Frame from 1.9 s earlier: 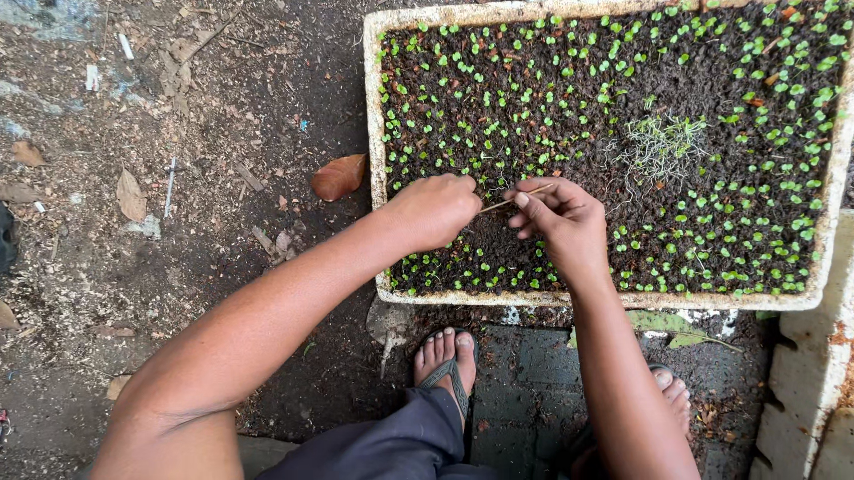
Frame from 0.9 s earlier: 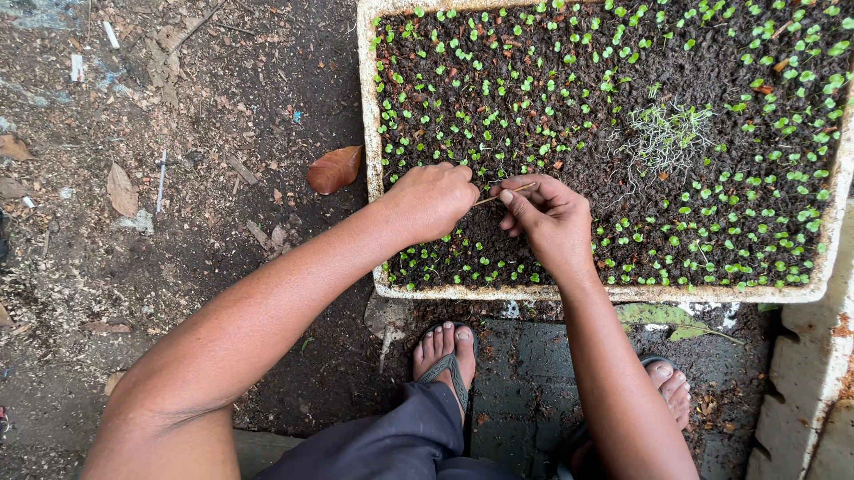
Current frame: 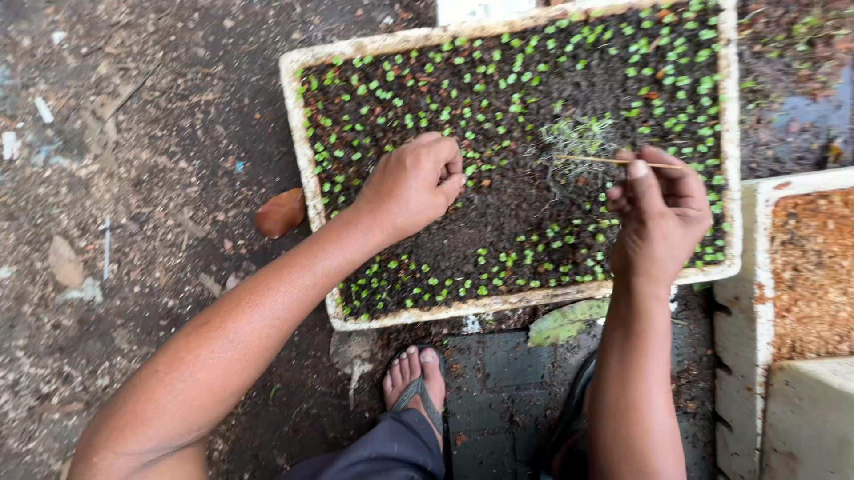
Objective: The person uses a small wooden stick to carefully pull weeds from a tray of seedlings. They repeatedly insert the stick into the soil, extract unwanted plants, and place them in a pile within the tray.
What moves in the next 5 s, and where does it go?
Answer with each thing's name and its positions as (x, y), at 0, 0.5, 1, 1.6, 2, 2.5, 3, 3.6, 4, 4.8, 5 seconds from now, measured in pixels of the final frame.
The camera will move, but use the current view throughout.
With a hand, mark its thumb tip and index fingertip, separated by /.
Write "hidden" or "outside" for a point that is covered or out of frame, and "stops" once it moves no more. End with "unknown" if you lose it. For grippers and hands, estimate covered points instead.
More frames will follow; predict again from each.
thin wooden stick: (617, 161) (636, 177) (608, 173) (592, 174) (628, 161) (493, 199) (460, 204) (455, 205) (443, 211) (663, 152) (631, 131)
left hand: (456, 178)/(447, 178) (513, 190)/(516, 194) (550, 205)/(554, 190) (530, 178)/(532, 178) (482, 180)/(482, 178) (414, 219)/(412, 227) (413, 215)/(414, 227) (420, 216)/(415, 221) (421, 184)/(415, 198) (482, 151)/(487, 151) (492, 145)/(499, 145)
right hand: (633, 162)/(640, 157) (664, 172)/(669, 171) (632, 168)/(634, 164) (616, 170)/(618, 164) (654, 159)/(657, 158) (509, 191)/(514, 181) (458, 202)/(459, 190) (459, 201)/(459, 191) (449, 210)/(447, 207) (683, 154)/(692, 153) (651, 125)/(655, 120)

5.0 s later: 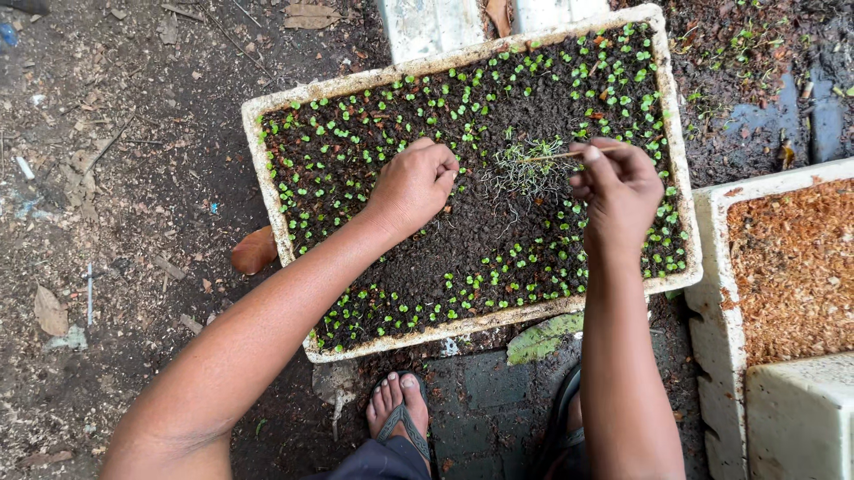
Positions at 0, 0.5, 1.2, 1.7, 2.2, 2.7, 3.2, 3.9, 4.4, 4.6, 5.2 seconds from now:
thin wooden stick: (574, 155) (539, 151) (586, 148) (503, 241) (476, 240) (468, 240) (456, 237) (442, 233) (431, 235) stops
small seedling with white root: hidden hidden (490, 157) (445, 245) (417, 236) (424, 243) (392, 236) hidden hidden hidden hidden
left hand: (446, 176)/(454, 175) (481, 167)/(493, 158) (474, 155)/(481, 157) (429, 242)/(435, 248) (387, 233)/(390, 239) (397, 241)/(401, 249) (368, 231)/(380, 239) (391, 257)/(387, 273) (393, 240)/(400, 247) stops
right hand: (591, 149)/(595, 143) (558, 140)/(562, 135) (605, 141)/(610, 141) (457, 267)/(471, 188) (438, 246)/(437, 240) (457, 242)/(444, 248) (440, 376)/(429, 364) (450, 229)/(448, 214) (435, 230)/(436, 220) (439, 226)/(442, 217) (433, 232)/(432, 224)

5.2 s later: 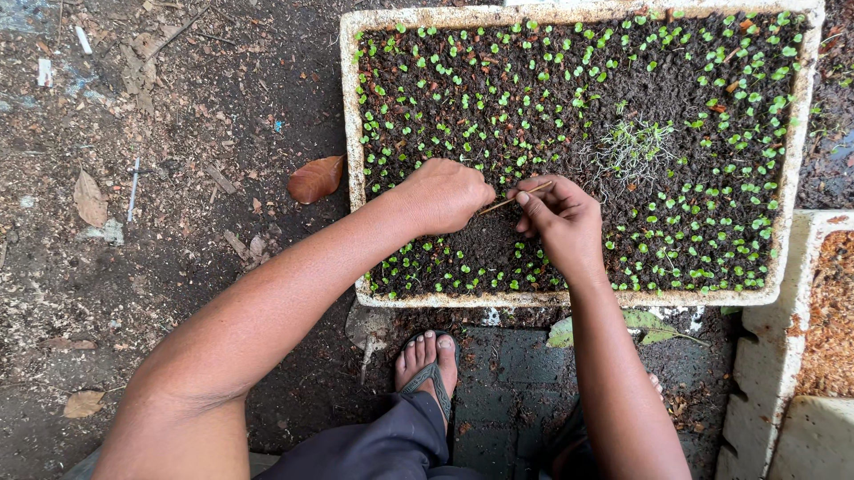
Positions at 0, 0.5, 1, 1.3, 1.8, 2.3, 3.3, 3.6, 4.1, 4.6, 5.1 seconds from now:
thin wooden stick: (515, 199) (585, 178) (560, 198) (541, 197) (543, 198) (538, 200) (547, 201) (536, 201) (532, 201) (610, 187) (709, 179)
left hand: (475, 198)/(477, 206) (502, 151)/(484, 161) (504, 146)/(502, 154) (493, 150)/(492, 159) (478, 162)/(482, 171) (474, 198)/(478, 199) (493, 209)/(491, 209) (486, 203)/(483, 211) (484, 203)/(483, 216) (504, 153)/(483, 166) (548, 158)/(549, 165)
right hand: (519, 194)/(520, 186) (608, 174)/(611, 172) (573, 194)/(577, 185) (555, 192)/(557, 185) (561, 187)/(563, 182) (550, 192)/(554, 185) (562, 191)/(564, 186) (551, 193)/(553, 186) (543, 196)/(546, 189) (637, 183)/(643, 183) (739, 182)/(742, 179)

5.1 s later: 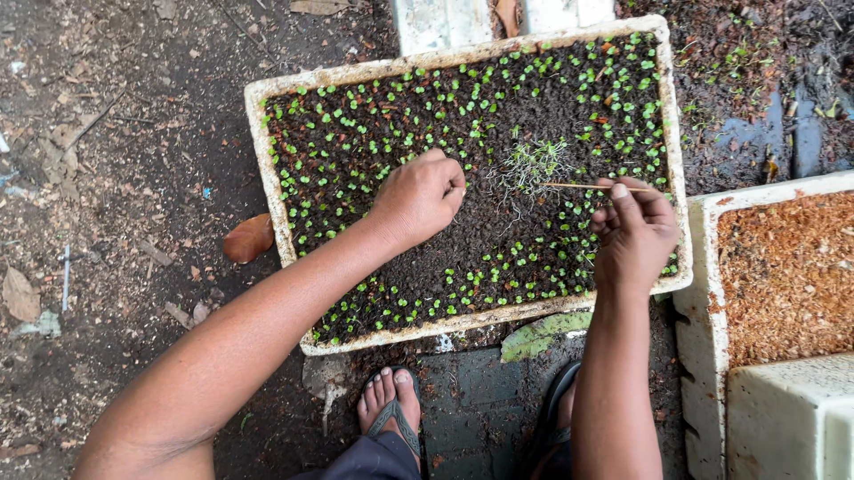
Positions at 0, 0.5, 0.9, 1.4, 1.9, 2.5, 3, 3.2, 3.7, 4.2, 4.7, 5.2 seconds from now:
thin wooden stick: (598, 187) (572, 182) (566, 179) (571, 181) (620, 172) (587, 162) (614, 170) (615, 169) (579, 179) (523, 204) (510, 210) (484, 222)
small seedling with white root: hidden hidden hidden hidden hidden hidden hidden hidden (519, 187) (442, 201) (410, 212) (414, 218)
left hand: (454, 189)/(457, 195) (504, 193)/(513, 184) (504, 188)/(510, 174) (502, 180)/(507, 179) (496, 171)/(498, 164) (524, 176)/(526, 171) (501, 168)/(506, 155) (515, 150)/(533, 119) (505, 175)/(514, 180) (422, 197)/(428, 199) (395, 207)/(399, 208) (397, 206)/(401, 213)
right hand: (622, 185)/(625, 183) (596, 178)/(600, 175) (593, 175)/(595, 171) (597, 177)/(600, 173) (647, 172)/(649, 166) (542, 178)/(550, 162) (579, 160)/(576, 157) (576, 166)/(575, 161) (551, 174)/(538, 160) (475, 210)/(482, 199) (525, 181)/(495, 174) (447, 225)/(456, 213)

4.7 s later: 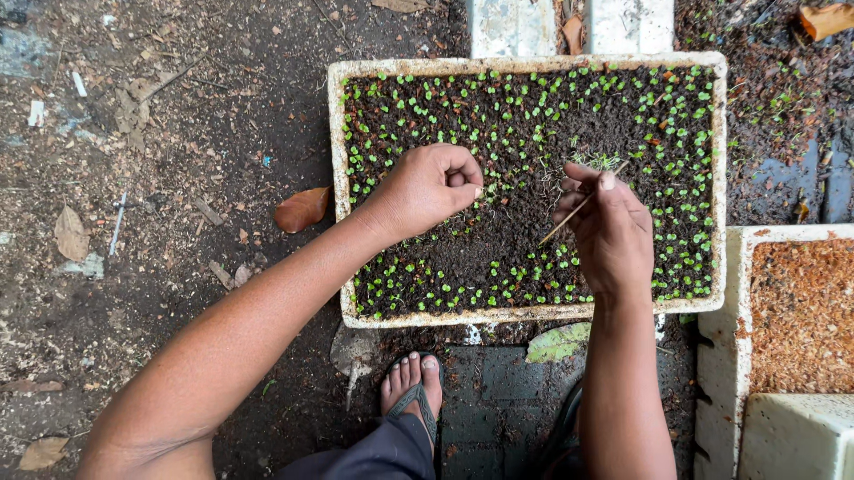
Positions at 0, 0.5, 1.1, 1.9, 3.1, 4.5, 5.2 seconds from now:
thin wooden stick: (582, 204) (553, 214) (536, 216) hidden (531, 215) (680, 187) (645, 169)
small seedling with white root: (484, 195) (488, 200) (497, 208) (486, 202) hidden hidden hidden
left hand: (471, 189)/(475, 190) (474, 188)/(476, 194) (480, 201)/(482, 205) (468, 193)/(474, 200) (485, 216)/(484, 224) (515, 159)/(519, 163) (535, 152)/(536, 155)
right hand: (603, 178)/(571, 169) (516, 212)/(525, 203) (510, 207)/(509, 212) (597, 213)/(576, 209) (532, 214)/(536, 206) (699, 197)/(704, 191) (665, 170)/(670, 167)

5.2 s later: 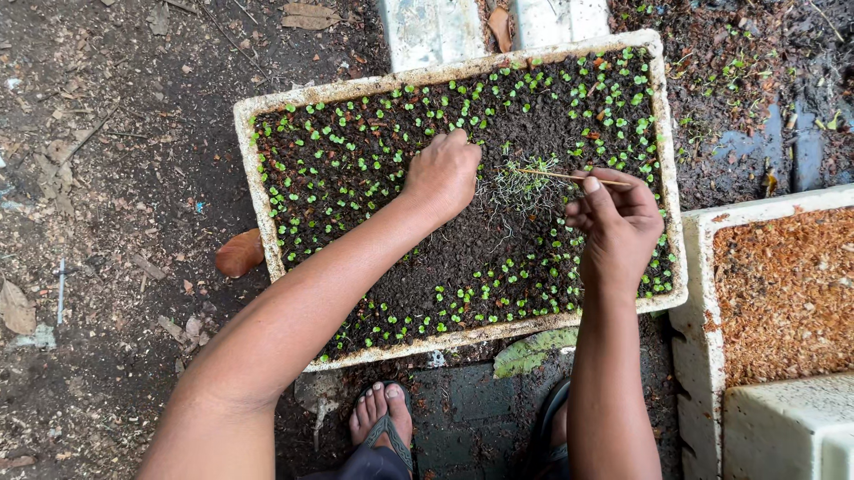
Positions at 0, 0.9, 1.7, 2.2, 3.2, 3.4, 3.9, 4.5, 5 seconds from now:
thin wooden stick: (571, 177) (486, 252) (468, 246) (473, 250) (465, 245) (398, 264) (375, 268) (369, 270) (368, 270)
small seedling with white root: hidden (427, 242) (414, 257) (428, 259) (311, 230) (293, 274) hidden hidden hidden
left hand: (466, 166)/(468, 169) (407, 223)/(401, 229) (394, 238)/(387, 248) (405, 245)/(398, 255) (292, 216)/(291, 220) (275, 255)/(281, 261) (330, 286)/(331, 297) (332, 279)/(336, 288) (327, 272)/(334, 282)
right hand: (591, 178)/(597, 173) (443, 258)/(447, 241) (435, 258)/(434, 253) (453, 258)/(440, 260) (486, 237)/(477, 223) (415, 255)/(416, 251) (382, 256)/(385, 249) (377, 258)/(378, 251) (371, 265)/(370, 260)

